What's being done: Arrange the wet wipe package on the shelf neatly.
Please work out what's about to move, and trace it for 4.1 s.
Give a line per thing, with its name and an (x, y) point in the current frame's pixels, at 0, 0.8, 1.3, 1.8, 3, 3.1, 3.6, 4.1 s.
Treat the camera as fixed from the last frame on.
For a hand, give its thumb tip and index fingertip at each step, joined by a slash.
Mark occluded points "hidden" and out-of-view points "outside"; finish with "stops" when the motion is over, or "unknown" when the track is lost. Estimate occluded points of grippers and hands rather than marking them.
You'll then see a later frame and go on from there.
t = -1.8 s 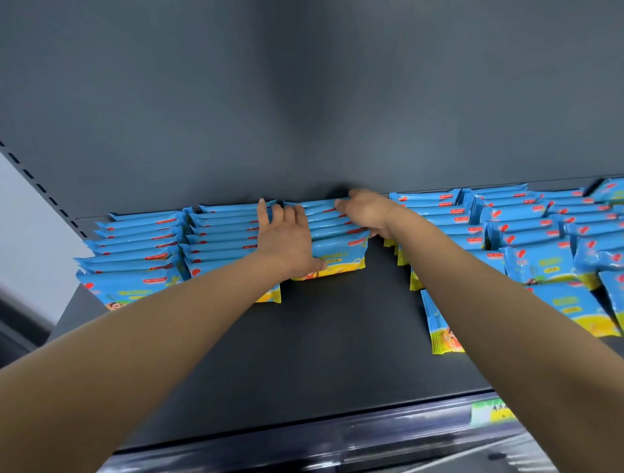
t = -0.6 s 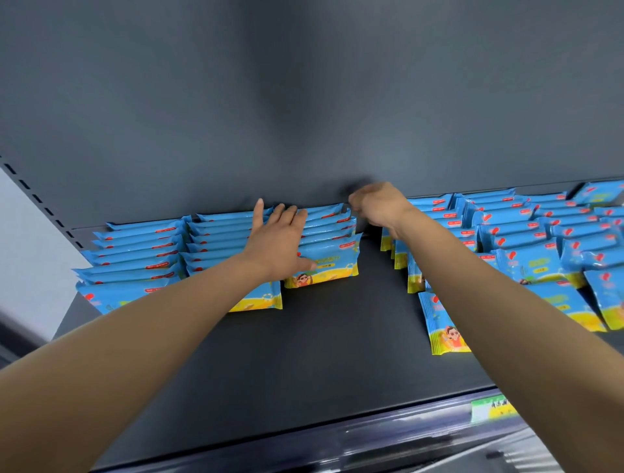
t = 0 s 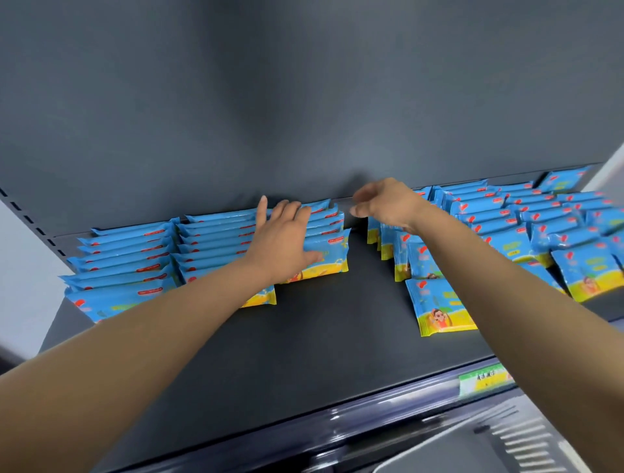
bunch of blue wet wipe packs: (312, 241) (307, 230) stops
single blue wet wipe pack: (444, 306) (460, 305) (353, 269) (318, 263) (308, 266) stops
left hand: (323, 251)/(309, 206) (442, 314)/(417, 277) (327, 264)/(320, 257) (292, 257)/(281, 241) (427, 290)/(410, 257) (442, 286)/(418, 252) (433, 265)/(413, 226) (432, 270)/(407, 219)
right hand: (352, 211)/(352, 198) (465, 267)/(450, 233) (391, 233)/(388, 206) (360, 231)/(355, 201) (503, 272)/(498, 235) (499, 267)/(492, 224) (435, 224)/(430, 184) (416, 207)/(404, 187)

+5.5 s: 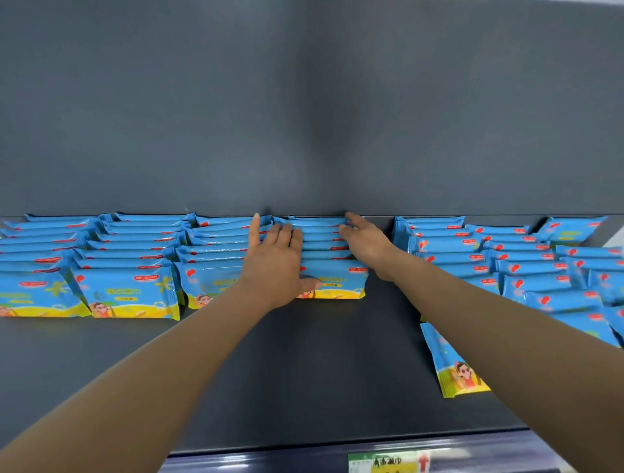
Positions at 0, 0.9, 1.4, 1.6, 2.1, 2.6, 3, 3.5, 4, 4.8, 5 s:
bunch of blue wet wipe packs: (453, 265) (453, 265) (453, 265) (453, 265) (453, 265) (453, 265) (453, 265) (446, 281) (443, 270) (403, 262) (401, 263)
left hand: (324, 275)/(299, 220) (320, 283)/(316, 227) (360, 281)/(359, 237) (387, 270)/(384, 230) (527, 343)/(516, 278) (519, 362)/(503, 297) (473, 353)/(440, 291) (450, 324)/(427, 255) (437, 293)/(426, 259) (408, 286)/(403, 236) (405, 279)/(394, 231)
right hand: (343, 223)/(346, 211) (361, 223)/(361, 214) (393, 230)/(392, 212) (443, 240)/(440, 212) (572, 283)/(554, 245) (587, 314)/(567, 267) (496, 280)/(481, 243) (452, 267)/(442, 214) (436, 246)/(442, 224) (423, 228)/(416, 225) (431, 226)/(417, 213)

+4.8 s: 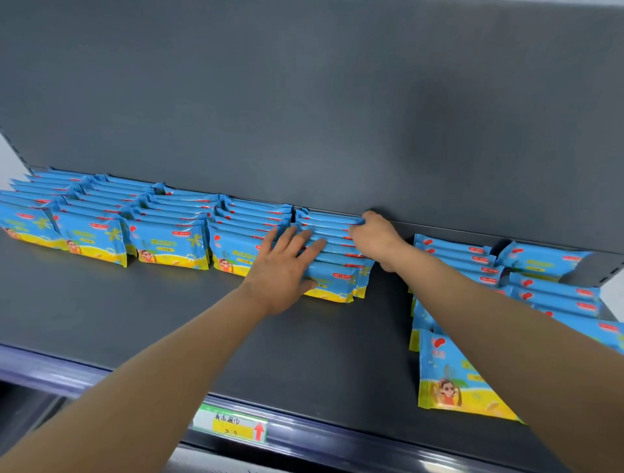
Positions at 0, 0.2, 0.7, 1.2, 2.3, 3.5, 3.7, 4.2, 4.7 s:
bunch of blue wet wipe packs: (330, 257) (329, 258) (325, 259) (327, 256) (316, 257) stops
bunch of blue wet wipe packs: (458, 317) (458, 317) (458, 317) (458, 317) (458, 317) (458, 312) (447, 295) (412, 270) (409, 269)
left hand: (319, 278)/(323, 230) (320, 271)/(321, 224) (320, 276)/(317, 221) (315, 279)/(319, 222) (404, 356)/(403, 293) (461, 354)/(451, 290) (440, 327)/(434, 279) (403, 297)/(402, 248) (409, 297)/(404, 240)
right hand: (355, 227)/(356, 224) (362, 226)/(359, 212) (354, 228)/(343, 232) (363, 225)/(356, 229) (475, 298)/(481, 262) (445, 289)/(454, 250) (437, 275)/(448, 255) (451, 233)/(452, 235) (444, 219)/(435, 233)

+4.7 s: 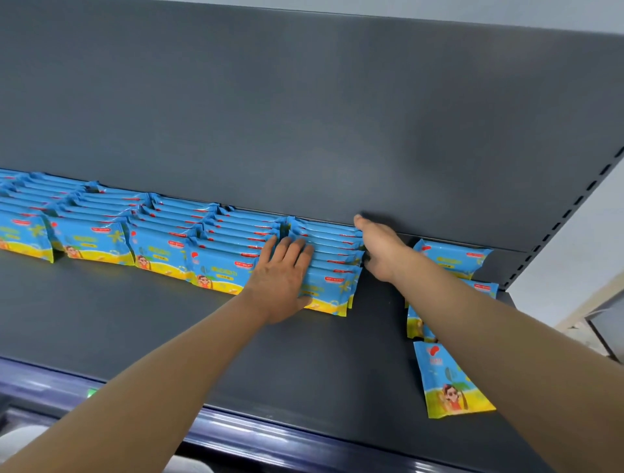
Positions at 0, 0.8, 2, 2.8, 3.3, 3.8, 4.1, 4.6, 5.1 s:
bunch of blue wet wipe packs: (326, 265) (323, 265) (300, 265) (300, 265) (300, 265) (300, 265) (300, 265) (300, 265) (310, 267)
bunch of blue wet wipe packs: (450, 327) (450, 327) (466, 323) (462, 310) (453, 289) (406, 279) (405, 278) (402, 277) (397, 279)
left hand: (315, 291)/(313, 237) (325, 287)/(327, 235) (447, 366)/(436, 307) (440, 344)/(427, 286) (443, 317)/(431, 259) (404, 296)/(379, 251) (389, 306)/(392, 246) (382, 290)/(386, 239) (352, 262)/(364, 243)
right hand: (352, 217)/(345, 231) (378, 217)/(384, 208) (457, 302)/(451, 292) (460, 277)/(456, 275) (466, 252)/(464, 256) (429, 241)/(423, 250) (428, 240)/(420, 250) (429, 240)/(416, 252) (421, 242)/(429, 224)

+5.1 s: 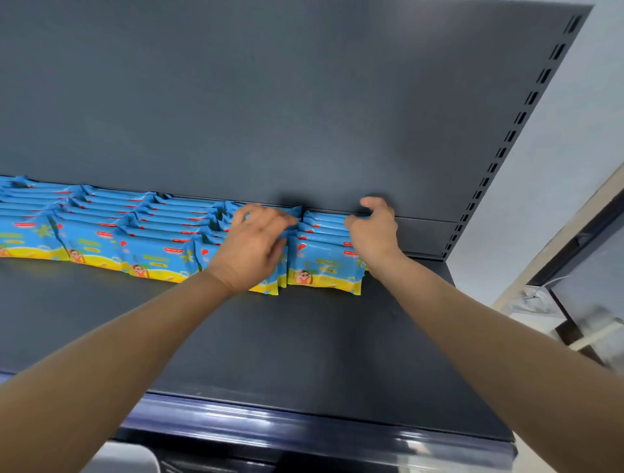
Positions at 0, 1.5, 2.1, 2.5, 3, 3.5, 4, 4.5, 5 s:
bunch of blue wet wipe packs: (169, 240) (169, 240) (169, 240) (169, 240) (169, 240) (169, 240) (169, 240) (176, 240) (185, 239)
bunch of blue wet wipe packs: (328, 254) (329, 254) (332, 253) (334, 254) (339, 254) (337, 253) (339, 253) (346, 249) (346, 249)
left hand: (280, 239)/(290, 220) (264, 285)/(272, 231) (272, 283)/(271, 231) (303, 281)/(303, 224) (317, 279)/(324, 228) (319, 279)/(323, 221) (234, 267)/(239, 217) (178, 260)/(175, 207) (166, 259)/(166, 215)
right hand: (350, 216)/(360, 199) (344, 279)/(356, 248) (318, 281)/(330, 246) (353, 225)/(365, 213) (369, 221)/(355, 230) (376, 208)/(368, 214) (303, 267)/(309, 218) (250, 256)/(252, 216) (254, 258)/(244, 219)

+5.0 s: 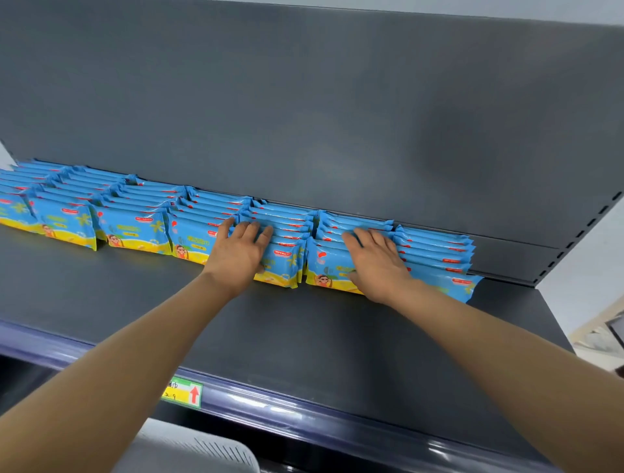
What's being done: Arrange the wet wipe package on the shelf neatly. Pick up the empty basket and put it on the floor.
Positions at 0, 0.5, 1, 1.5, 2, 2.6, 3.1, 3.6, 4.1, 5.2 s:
gray plastic basket: (185, 453) (185, 453) (185, 453) (185, 453) (185, 453) (196, 470) (212, 472) outside outside hidden
left hand: (264, 262)/(269, 220) (264, 262)/(268, 218) (252, 278)/(263, 237) (193, 359)/(184, 312) outside outside (13, 462)/outside outside outside unknown
right hand: (352, 269)/(343, 229) (332, 265)/(333, 226) (337, 281)/(339, 239) (277, 331)/(284, 282) (131, 447)/(159, 390) outside outside outside unknown

